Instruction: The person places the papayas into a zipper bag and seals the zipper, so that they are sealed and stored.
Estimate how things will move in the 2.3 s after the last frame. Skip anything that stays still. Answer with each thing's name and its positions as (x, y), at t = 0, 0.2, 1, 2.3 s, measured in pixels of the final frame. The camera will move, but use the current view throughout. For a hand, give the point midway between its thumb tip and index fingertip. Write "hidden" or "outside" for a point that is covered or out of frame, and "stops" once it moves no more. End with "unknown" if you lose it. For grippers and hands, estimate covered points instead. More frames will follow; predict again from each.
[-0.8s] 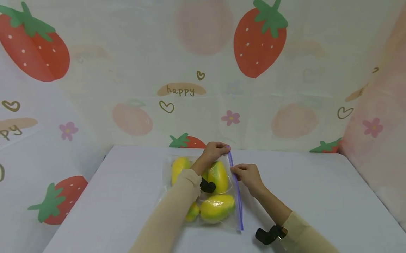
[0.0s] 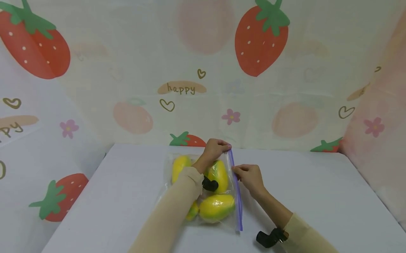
right hand: (228, 166) (228, 175) (232, 213) (233, 217)

